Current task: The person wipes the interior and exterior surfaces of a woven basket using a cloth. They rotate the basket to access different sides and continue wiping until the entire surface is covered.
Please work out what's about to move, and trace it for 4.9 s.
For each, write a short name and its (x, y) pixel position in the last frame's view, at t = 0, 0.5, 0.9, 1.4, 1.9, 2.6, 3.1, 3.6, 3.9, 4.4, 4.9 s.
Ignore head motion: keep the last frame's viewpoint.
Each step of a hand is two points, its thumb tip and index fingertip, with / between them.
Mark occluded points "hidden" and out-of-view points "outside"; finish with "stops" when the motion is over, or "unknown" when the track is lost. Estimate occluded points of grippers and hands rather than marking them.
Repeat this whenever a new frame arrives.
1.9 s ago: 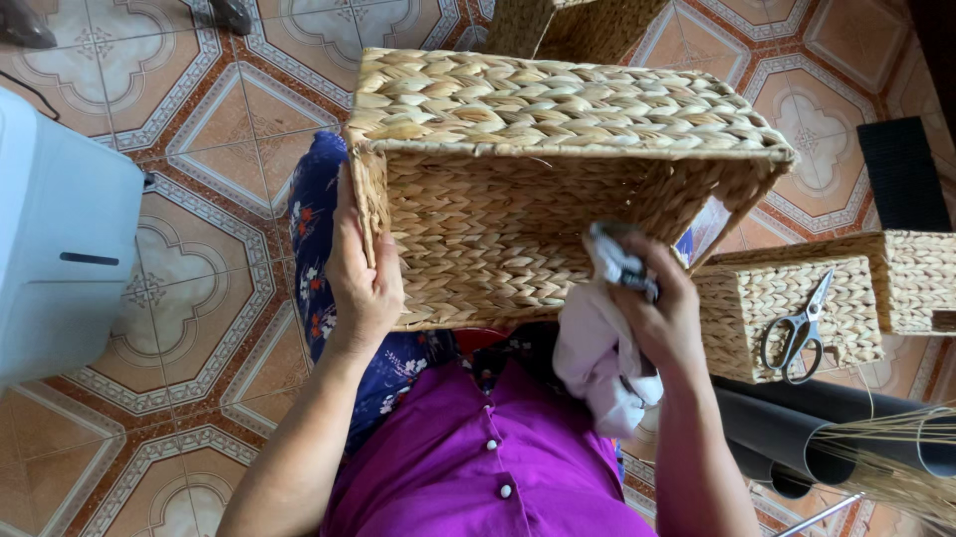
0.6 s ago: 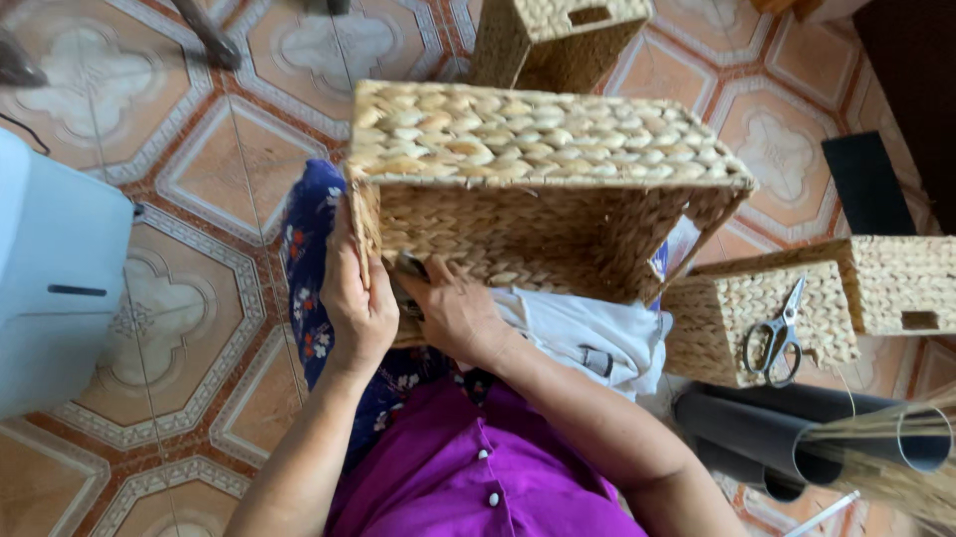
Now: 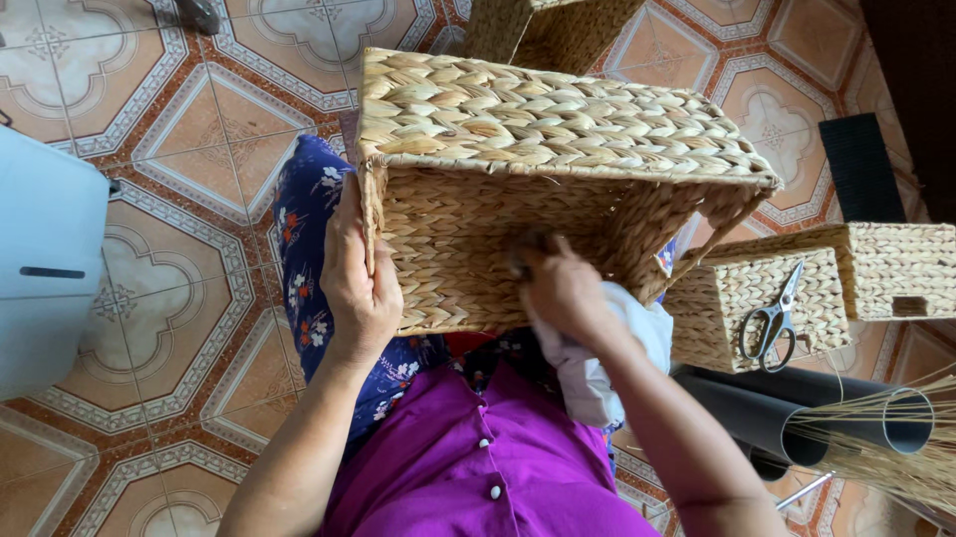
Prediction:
large woven rectangular basket: (545, 186) (539, 191) (543, 191) (536, 193) (536, 199) (536, 201) (535, 206) (528, 205) (537, 203) (528, 205) (546, 213)
white cloth with grey pad: (600, 351) (581, 339) (590, 357) (573, 345) (589, 350) (590, 347) (578, 339) (593, 355) (576, 343) (595, 359) (575, 341)
left hand: (374, 237)/(358, 189) (369, 238)/(347, 190) (368, 240)/(352, 192) (362, 244)/(340, 197) (363, 246)/(351, 199) (364, 248)/(344, 205) (362, 254)/(334, 204) (365, 251)/(334, 206) (363, 250)/(333, 204) (366, 254)/(332, 207) (371, 254)/(354, 213)
right hand: (527, 285)/(533, 260) (469, 296)/(456, 268) (545, 275)/(556, 255) (480, 288)/(468, 264) (490, 284)/(479, 256) (570, 267)/(576, 248) (405, 297)/(398, 266) (553, 272)/(567, 256) (424, 304)/(408, 272) (588, 265)/(597, 267) (427, 301)/(411, 277)

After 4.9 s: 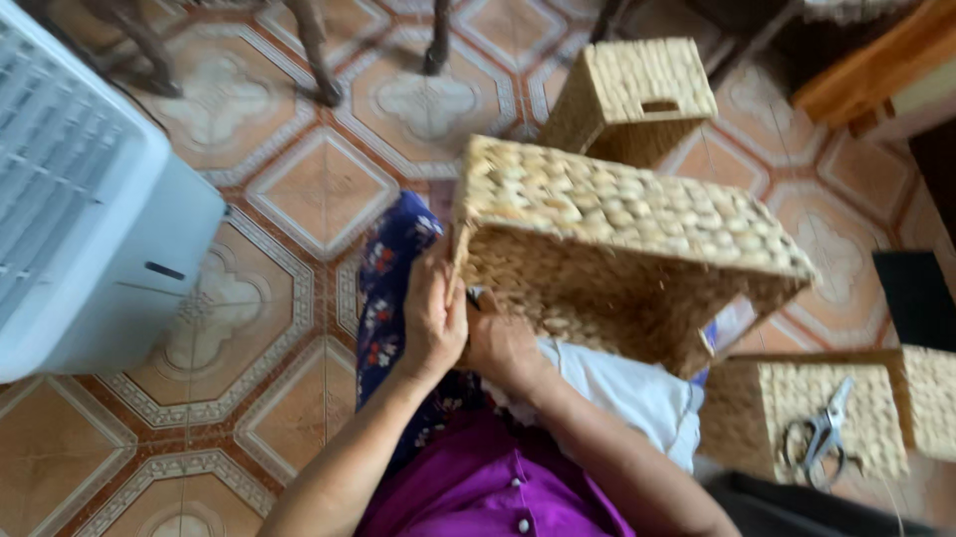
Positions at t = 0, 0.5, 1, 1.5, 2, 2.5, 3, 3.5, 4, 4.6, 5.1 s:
large woven rectangular basket: (615, 261) (614, 250) (609, 250) (614, 253) (612, 251) (602, 232) (594, 181) (563, 187) (551, 191) (542, 198) (546, 199)
white cloth with grey pad: (612, 395) (619, 415) (612, 395) (624, 404) (622, 404) (634, 414) (668, 412) (589, 389) (584, 388) (584, 362) (584, 362)
left hand: (457, 273)/(454, 236) (463, 265)/(455, 226) (460, 267)/(450, 227) (461, 266)/(454, 226) (458, 286)/(434, 241) (459, 250)/(469, 221) (558, 109)/(597, 87) (516, 91)/(497, 32) (447, 276)/(425, 240) (448, 281)/(438, 253) (446, 282)/(439, 251)
right hand: (478, 333)/(467, 309) (603, 332)/(608, 323) (536, 322)/(528, 301) (545, 327)/(537, 309) (611, 316)/(608, 303) (662, 352)/(660, 323) (697, 387)/(700, 348) (536, 325)/(540, 297) (534, 328)/(535, 298) (476, 302)/(475, 256) (460, 251)/(453, 217)

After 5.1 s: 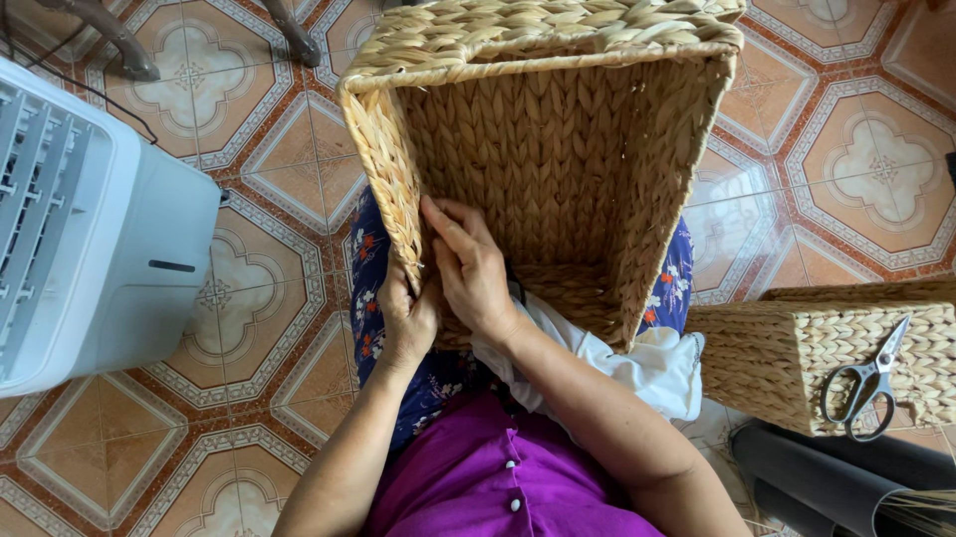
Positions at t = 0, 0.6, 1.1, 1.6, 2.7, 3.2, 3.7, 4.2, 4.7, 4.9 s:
large woven rectangular basket: (535, 167) (549, 165) (550, 163) (554, 158) (588, 170) (618, 167) (612, 174) (603, 178) (611, 182) (614, 178)
white cloth with grey pad: (590, 358) (590, 358) (590, 358) (590, 358) (575, 373) (569, 345) (602, 380) (606, 391) stops
left hand: (434, 269)/(422, 238) (439, 273)/(410, 224) (442, 271)/(410, 227) (441, 269)/(413, 226) (447, 257)/(423, 214) (458, 257)/(440, 214) (461, 265)/(440, 217) (459, 263)/(438, 216) (464, 264)/(448, 217) (459, 262)/(440, 216)
right hand: (442, 238)/(429, 202) (425, 184)/(426, 172) (425, 186)/(423, 170) (434, 176)/(423, 163) (503, 363)/(500, 308) (531, 276)/(537, 246) (568, 300)/(568, 274) (466, 305)/(467, 277) (532, 301)/(546, 284) (462, 296)/(467, 275)

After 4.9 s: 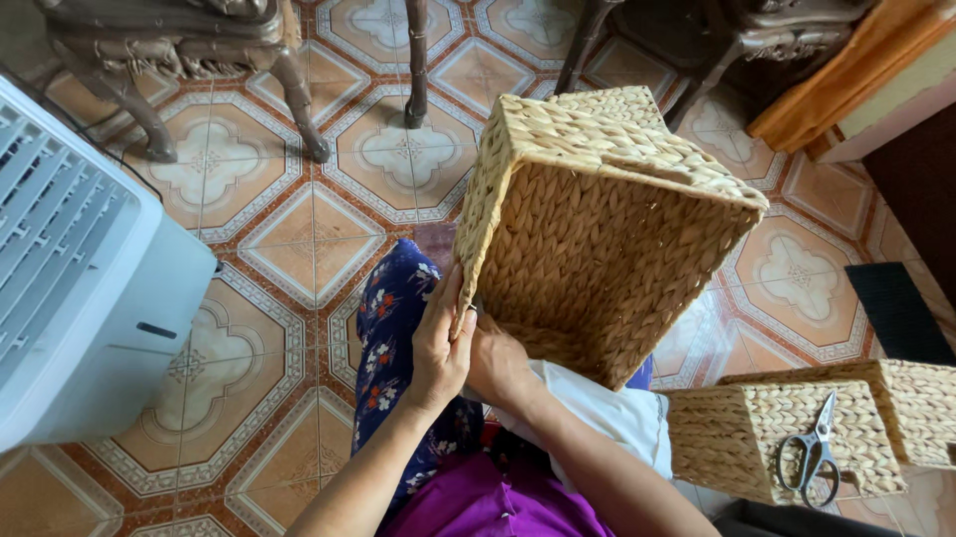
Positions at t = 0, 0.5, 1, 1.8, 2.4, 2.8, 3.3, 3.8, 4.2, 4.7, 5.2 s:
large woven rectangular basket: (595, 239) (594, 242) (587, 247) (590, 238) (588, 237) (596, 241) (604, 227) (597, 251) (574, 273) (570, 270) (585, 279)
white cloth with grey pad: (597, 418) (594, 440) (595, 441) (595, 435) (588, 433) (593, 432) (596, 421) (583, 415) (616, 422) (614, 439) (620, 407)
left hand: (469, 306)/(456, 266) (474, 308)/(462, 267) (471, 310)/(458, 269) (472, 308)/(459, 268) (469, 305)/(454, 265) (478, 308)/(466, 270) (471, 342)/(447, 302) (471, 276)/(496, 255) (481, 211)/(506, 233) (462, 279)/(481, 223) (433, 315)/(434, 271)
right hand: (462, 347)/(467, 328) (546, 358)/(553, 352) (551, 349)/(563, 345) (551, 358)/(555, 345) (526, 358)/(533, 347) (498, 375)/(512, 344) (564, 336)/(565, 321) (560, 349)/(557, 332) (606, 348)/(613, 332) (587, 356)/(598, 333) (476, 355)/(468, 325)

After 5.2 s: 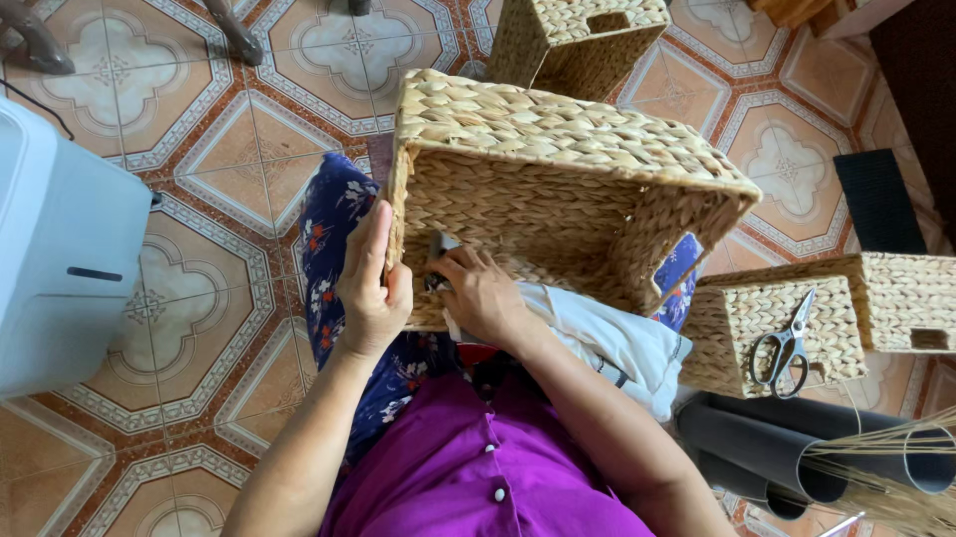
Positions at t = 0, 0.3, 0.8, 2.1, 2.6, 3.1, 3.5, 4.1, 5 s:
large woven rectangular basket: (560, 206) (559, 206) (557, 204) (545, 227) (547, 235) (547, 243) (551, 239) (551, 236) (561, 217)
white cloth with grey pad: (597, 340) (612, 354) (602, 342) (598, 362) (589, 355) (590, 368) (588, 368) (598, 382) (600, 373)
right hand: (444, 294)/(433, 262) (538, 295)/(533, 275) (459, 285)/(457, 269) (520, 287)/(526, 267) (445, 299)/(440, 283) (543, 294)/(554, 298) (477, 303)/(473, 290) (559, 295)/(567, 287) (545, 302)/(550, 288)

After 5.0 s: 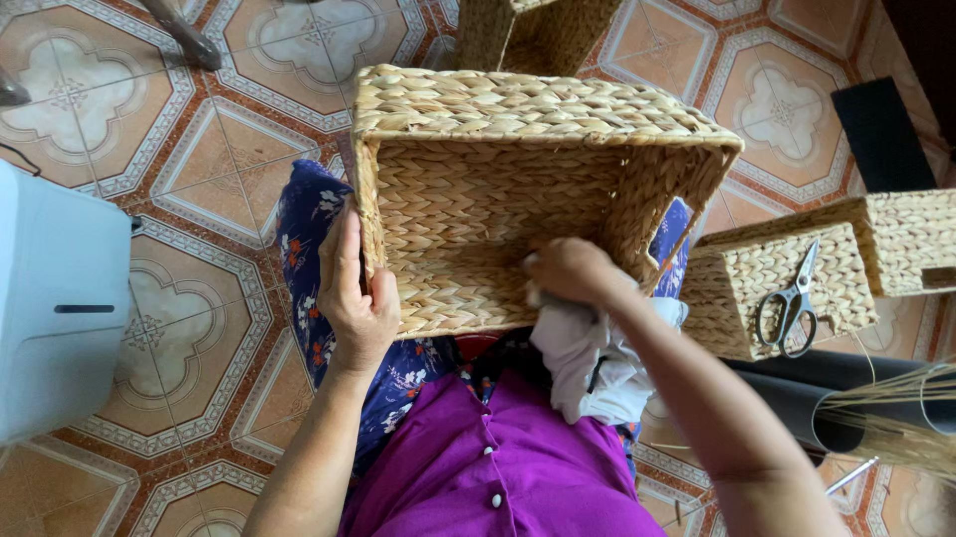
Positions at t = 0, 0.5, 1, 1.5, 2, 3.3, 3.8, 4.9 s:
large woven rectangular basket: (530, 201) (522, 196) (530, 203) (541, 192) (481, 167) (475, 182) (477, 191) (464, 195)
white cloth with grey pad: (597, 351) (594, 346) (583, 332) (608, 358) (634, 378) (564, 335) (577, 355) (572, 266)
left hand: (365, 260)/(349, 210) (362, 264)/(340, 214) (366, 268)/(345, 217) (387, 285)/(368, 250) (328, 138)/(342, 102) (378, 250)/(323, 181) (380, 257)/(325, 191) (384, 268)/(335, 208)
right hand: (534, 285)/(538, 269) (518, 263)/(549, 260) (419, 305)/(417, 285) (580, 267)/(590, 249) (653, 323)/(636, 314) (437, 318)/(438, 306) (516, 275)/(519, 264) (483, 190)/(491, 137)

